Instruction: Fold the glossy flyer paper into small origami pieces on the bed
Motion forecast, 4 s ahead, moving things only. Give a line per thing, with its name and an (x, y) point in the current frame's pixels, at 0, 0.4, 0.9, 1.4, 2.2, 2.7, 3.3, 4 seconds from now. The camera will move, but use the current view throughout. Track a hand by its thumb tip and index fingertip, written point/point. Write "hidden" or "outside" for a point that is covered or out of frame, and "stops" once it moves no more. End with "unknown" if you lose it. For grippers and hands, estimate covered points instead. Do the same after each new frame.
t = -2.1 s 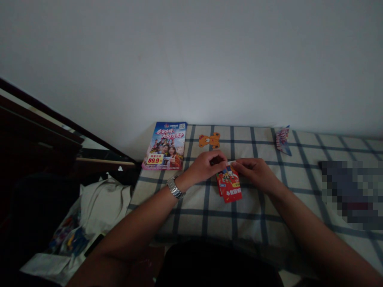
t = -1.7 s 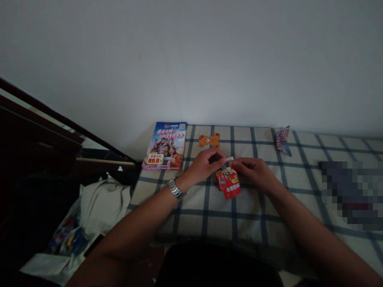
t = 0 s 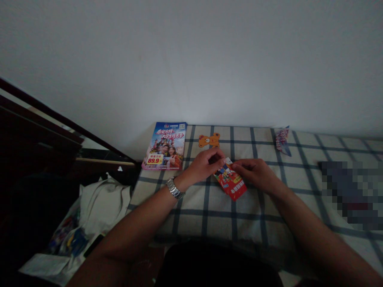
red and white folded flyer paper: (230, 180) (229, 184) (231, 184) (231, 184) (229, 182) (229, 179) (227, 176) (226, 173)

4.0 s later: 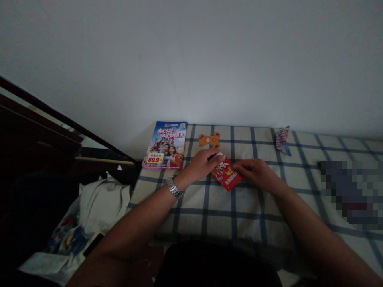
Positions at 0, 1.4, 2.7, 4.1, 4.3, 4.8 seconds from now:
left hand: (225, 156)/(221, 164) (228, 165)/(227, 167) (228, 167)/(225, 168) (228, 167)/(226, 169) (228, 166)/(227, 168) (221, 160)/(226, 159)
right hand: (232, 167)/(231, 176) (235, 166)/(233, 170) (233, 164)/(235, 173) (234, 166)/(236, 176) (233, 165)/(234, 175) (237, 160)/(236, 167)

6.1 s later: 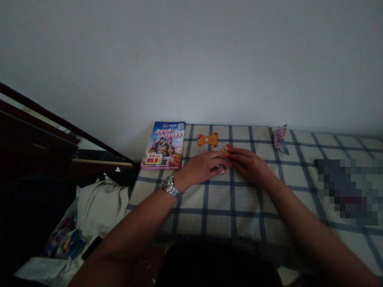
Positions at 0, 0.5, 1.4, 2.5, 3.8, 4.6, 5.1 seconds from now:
left hand: (224, 170)/(228, 166) (225, 172)/(227, 167) (226, 172)/(228, 168) (221, 159)/(221, 158) (218, 169)/(222, 161) (221, 168)/(224, 164) (225, 172)/(228, 167)
right hand: (234, 163)/(226, 157) (234, 162)/(228, 157) (233, 165)/(229, 160) (231, 171)/(228, 167) (230, 171)/(227, 165) (236, 161)/(234, 160) (237, 157)/(235, 156)

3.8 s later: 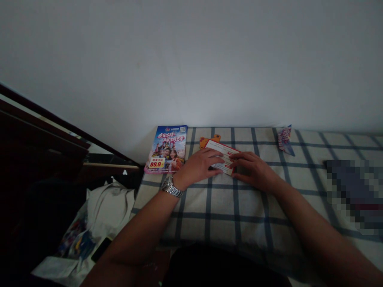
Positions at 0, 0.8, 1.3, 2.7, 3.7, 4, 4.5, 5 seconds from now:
left hand: (221, 171)/(225, 163) (224, 171)/(227, 166) (227, 175)/(231, 170) (226, 176)/(231, 169) (225, 177)/(233, 170) (225, 178)/(232, 170) stops
right hand: (233, 174)/(230, 168) (239, 164)/(236, 162) (240, 160)/(238, 158) (234, 157)/(233, 155) (236, 167)/(230, 163) stops

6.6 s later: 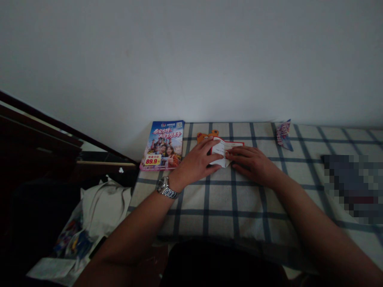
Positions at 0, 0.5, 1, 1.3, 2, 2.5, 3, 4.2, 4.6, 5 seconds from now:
left hand: (220, 166)/(223, 159) (220, 166)/(222, 159) (222, 173)/(227, 166) (222, 177)/(227, 168) (223, 178)/(227, 168) (223, 177)/(227, 169) (224, 178)/(227, 170) (219, 157)/(221, 151) (220, 158)/(219, 152) (220, 166)/(227, 162)

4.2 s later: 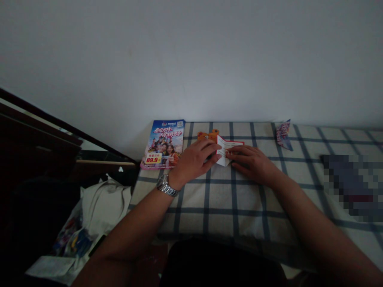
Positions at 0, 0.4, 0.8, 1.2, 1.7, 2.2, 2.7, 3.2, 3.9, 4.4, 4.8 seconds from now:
left hand: (220, 156)/(221, 150) (220, 157)/(219, 151) (220, 165)/(227, 161) (220, 166)/(229, 162) (221, 167)/(229, 163) (221, 168)/(230, 163) (222, 174)/(229, 167) (222, 174)/(229, 168) (221, 173)/(228, 169) (222, 174)/(229, 168) (224, 176)/(230, 168)

